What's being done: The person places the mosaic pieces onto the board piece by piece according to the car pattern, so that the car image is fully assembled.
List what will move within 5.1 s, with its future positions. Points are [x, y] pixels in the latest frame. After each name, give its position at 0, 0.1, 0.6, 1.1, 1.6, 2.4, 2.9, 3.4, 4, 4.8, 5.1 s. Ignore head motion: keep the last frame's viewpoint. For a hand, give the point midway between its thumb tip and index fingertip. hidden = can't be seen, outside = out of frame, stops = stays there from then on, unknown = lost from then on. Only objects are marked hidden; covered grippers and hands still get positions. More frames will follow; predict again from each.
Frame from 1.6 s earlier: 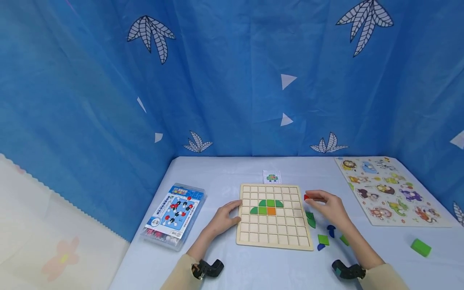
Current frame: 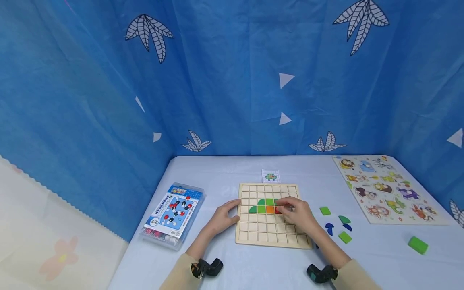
dark green quarter-circle piece: [309, 214] [309, 214] [309, 214] [308, 213] [309, 211] [312, 212] [310, 210] [309, 209] [299, 204] [287, 209] [287, 210]
right hand: [278, 207] [282, 203] [310, 209] [310, 212] [310, 211] [313, 212] [313, 212] [309, 210] [295, 205] [284, 211] [284, 211]

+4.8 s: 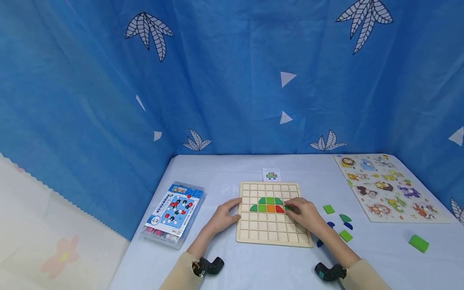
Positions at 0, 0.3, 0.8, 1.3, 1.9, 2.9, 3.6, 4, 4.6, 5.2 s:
dark green quarter-circle piece: [311, 220] [311, 220] [311, 220] [310, 219] [312, 215] [255, 213] stops
right hand: [285, 210] [285, 210] [306, 209] [311, 222] [313, 217] [254, 216] [253, 218] [267, 210] [327, 200] [332, 211]

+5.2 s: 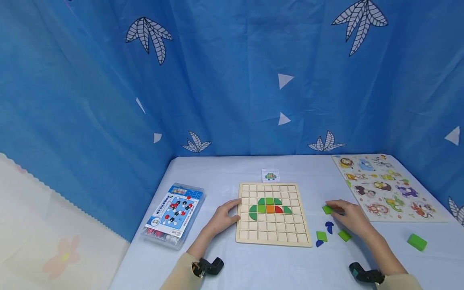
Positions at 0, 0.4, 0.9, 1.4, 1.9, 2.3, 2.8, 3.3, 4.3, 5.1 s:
light green square piece: [327, 209] [327, 209] [308, 201] [275, 205] [263, 215] stops
light green square piece: [321, 236] [321, 236] [321, 236] [321, 236] [321, 236] [321, 236] [321, 236] [321, 236] [321, 235] [276, 212]
right hand: [331, 210] [329, 210] [311, 202] [276, 208] [262, 218] [261, 219] [261, 220] [282, 213] [323, 239] [278, 214]

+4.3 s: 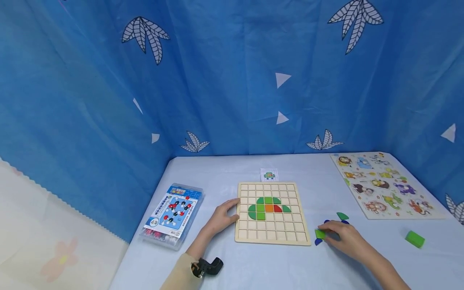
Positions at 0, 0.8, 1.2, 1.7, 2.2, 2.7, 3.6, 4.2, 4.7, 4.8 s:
light green square piece: [320, 234] [275, 211] [269, 215] stops
light green square piece: [343, 234] [343, 234] [343, 234] [343, 234] [343, 234] [343, 234] [343, 234] [339, 232] [338, 228] [337, 224]
right hand: [322, 237] [277, 213] [270, 216] [271, 218] [273, 214] [327, 206] [346, 234] [341, 234] [341, 230] [340, 226]

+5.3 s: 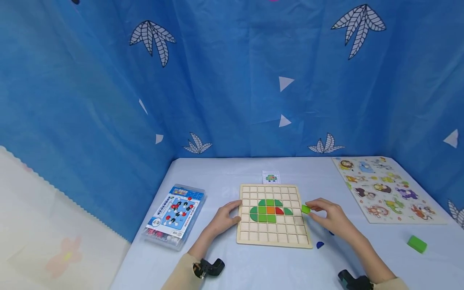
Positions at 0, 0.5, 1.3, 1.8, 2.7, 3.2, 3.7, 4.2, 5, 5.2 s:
light green square piece: [305, 209] [282, 214] [280, 219] stops
dark green quarter-circle piece: [344, 219] [344, 219] [344, 219] [343, 219] [342, 219] [339, 218] [338, 217] [338, 215] stops
right hand: [308, 212] [283, 216] [281, 221] [309, 213] [346, 224] [340, 222] [337, 220] [334, 217] stops

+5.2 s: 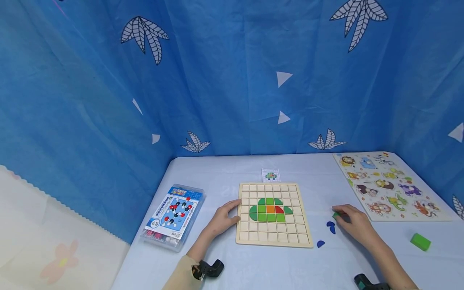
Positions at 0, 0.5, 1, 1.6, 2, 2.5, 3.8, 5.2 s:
dark green quarter-circle piece: [336, 214] [335, 216] [333, 215] [319, 209] [291, 212] [289, 217] [288, 218] hidden
dark blue semicircle piece: [320, 243] [320, 243] [320, 243] [320, 243] [320, 243] [320, 243] hidden [283, 218]
right hand: [337, 215] [339, 217] [333, 217] [318, 210] [290, 215] [288, 220] [313, 232] [282, 222]

